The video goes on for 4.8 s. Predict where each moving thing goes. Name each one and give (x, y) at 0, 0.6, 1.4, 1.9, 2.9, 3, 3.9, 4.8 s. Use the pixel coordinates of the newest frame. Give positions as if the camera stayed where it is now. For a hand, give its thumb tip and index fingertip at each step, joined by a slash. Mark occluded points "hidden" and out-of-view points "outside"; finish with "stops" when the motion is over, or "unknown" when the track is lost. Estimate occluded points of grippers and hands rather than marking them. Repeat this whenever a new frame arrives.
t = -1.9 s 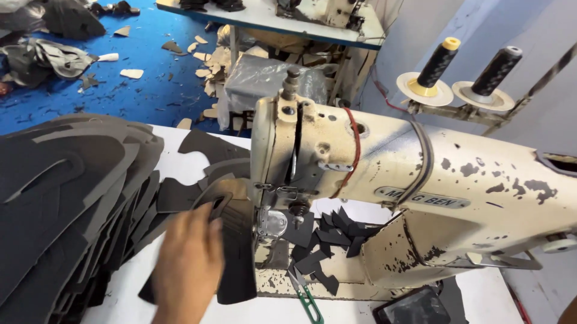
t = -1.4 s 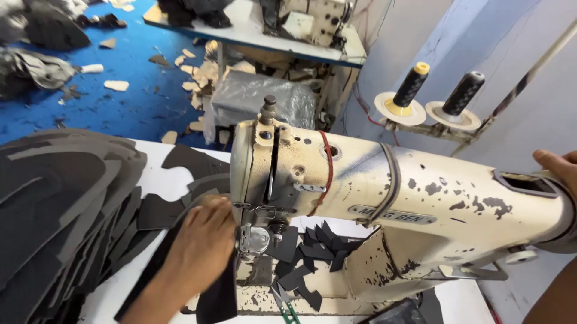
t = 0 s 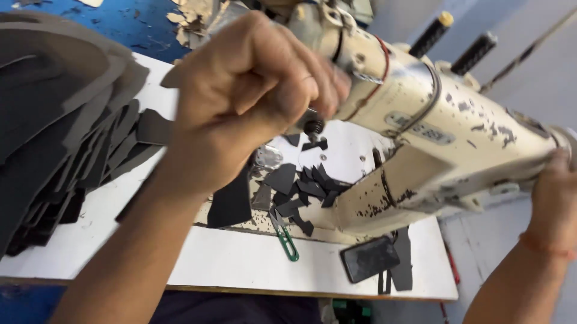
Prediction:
thin black sewing thread: (311, 110) (249, 170) (277, 147) (239, 217) (283, 189) (280, 187) (279, 188) (262, 134)
left hand: (326, 89)/(294, 112) (247, 171)/(232, 179) (281, 176)/(269, 157) (231, 226)/(232, 217) (284, 193)/(277, 193) (276, 187)/(272, 188) (279, 190)/(272, 190) (267, 139)/(273, 146)
right hand: (576, 146)/(572, 141) (299, 95)/(299, 79) (298, 135)/(293, 118) (253, 216)/(251, 208) (282, 203)/(287, 199) (277, 200)/(281, 195) (279, 198)/(285, 192) (273, 145)/(263, 134)

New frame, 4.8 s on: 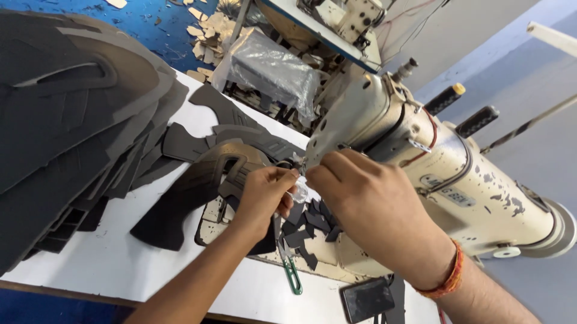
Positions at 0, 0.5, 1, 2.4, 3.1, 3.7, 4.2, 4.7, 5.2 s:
thin black sewing thread: (301, 171) (302, 169) (297, 165) (293, 170) (282, 166) (280, 171) (281, 169) (262, 192) (288, 175)
left hand: (295, 173)/(298, 179) (301, 169)/(303, 181) (300, 168)/(304, 179) (296, 168)/(285, 183) (288, 168)/(280, 175) (292, 173)/(291, 177) (300, 170)/(295, 177) (254, 196)/(262, 201) (283, 181)/(288, 178)
right hand: (326, 188)/(320, 178) (290, 243)/(282, 233) (310, 176)/(302, 162) (295, 168)/(294, 157) (292, 168)/(291, 161) (292, 167)/(295, 161) (294, 165)/(297, 160) (278, 176)/(277, 171) (316, 254)/(315, 248)

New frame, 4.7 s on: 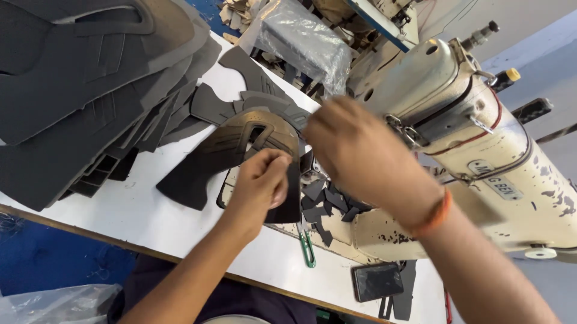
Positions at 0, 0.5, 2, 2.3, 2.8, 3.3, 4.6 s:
thin black sewing thread: (296, 157) (323, 142) (298, 219) (274, 228) (328, 190) (280, 226) (320, 142)
left hand: (286, 160)/(292, 167) (316, 148)/(321, 146) (302, 208)/(298, 206) (283, 244)/(286, 238) (328, 200)/(322, 192) (282, 228)/(273, 229) (329, 144)/(333, 159)
right hand: (317, 139)/(316, 135) (346, 226)/(347, 219) (286, 244)/(289, 235) (283, 241)/(284, 212) (323, 195)/(325, 191) (280, 228)/(282, 230) (343, 148)/(339, 144)

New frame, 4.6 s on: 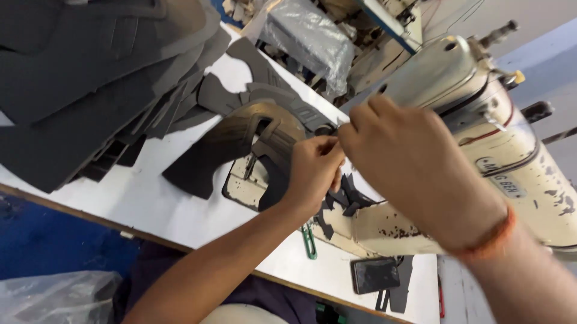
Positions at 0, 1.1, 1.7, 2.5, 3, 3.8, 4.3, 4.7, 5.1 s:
thin black sewing thread: (341, 140) (338, 132) (340, 135) (342, 135) (339, 134) (337, 135) (333, 128) (332, 134) (316, 145)
left hand: (347, 142)/(350, 157) (338, 130)/(337, 134) (342, 131)/(334, 138) (342, 131)/(338, 137) (341, 131)/(332, 137) (338, 136)/(341, 137) (340, 126)/(337, 130) (332, 131)/(339, 143) (311, 145)/(312, 154)
right hand: (368, 147)/(364, 142) (344, 126)/(345, 112) (346, 118)/(345, 114) (343, 117)/(342, 115) (350, 122)/(347, 116) (347, 121)/(351, 119) (344, 121)/(347, 122) (346, 123)/(344, 122) (349, 120)/(348, 124)

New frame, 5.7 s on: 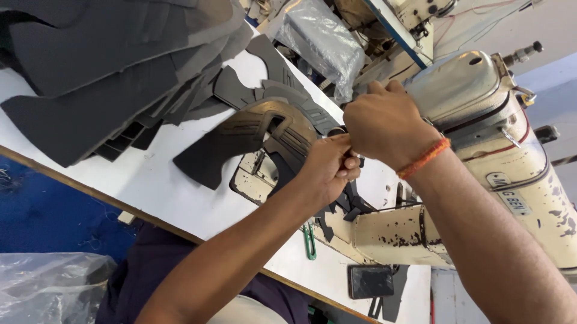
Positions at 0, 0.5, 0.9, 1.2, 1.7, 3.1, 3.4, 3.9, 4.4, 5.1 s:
green thread snips: (308, 238) (308, 238) (308, 238) (308, 238) (308, 238) (308, 238) (308, 238) (308, 238) (320, 232) (340, 278)
thin black sewing thread: (350, 140) (359, 138) (323, 195) (343, 233) (333, 226) (323, 197) (336, 189) (341, 266) (311, 279) (364, 230)
left hand: (354, 137)/(346, 146) (356, 138)/(351, 149) (325, 198)/(316, 210) (348, 242)/(333, 239) (340, 226)/(340, 218) (328, 197)/(324, 191) (350, 180)/(346, 176) (344, 267)/(343, 258) (306, 289)/(306, 282) (358, 230)/(363, 225)
right hand: (367, 138)/(368, 138) (444, 166)/(445, 140) (460, 251)/(467, 239) (359, 209)/(359, 188) (336, 243)/(331, 243) (325, 227)/(318, 221) (313, 250)/(309, 248) (336, 284)/(332, 280) (316, 245)/(322, 235) (353, 276)/(325, 282)

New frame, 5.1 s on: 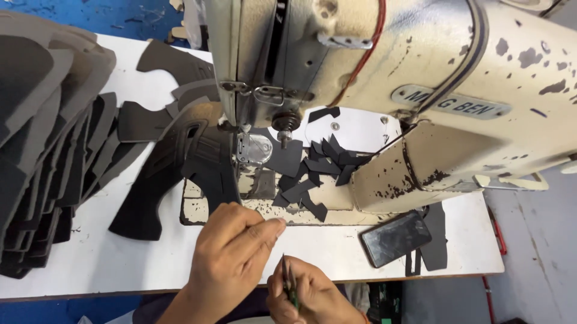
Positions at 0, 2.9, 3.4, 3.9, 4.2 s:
green thread snips: (290, 285) hidden hidden hidden (230, 238)
thin black sewing thread: (283, 227) (251, 141) (254, 141) (246, 144) (262, 148)
left hand: (279, 228)/(276, 224) (246, 157)/(242, 146) (250, 161)/(244, 147) (243, 159)/(240, 148) (236, 156)/(232, 146)

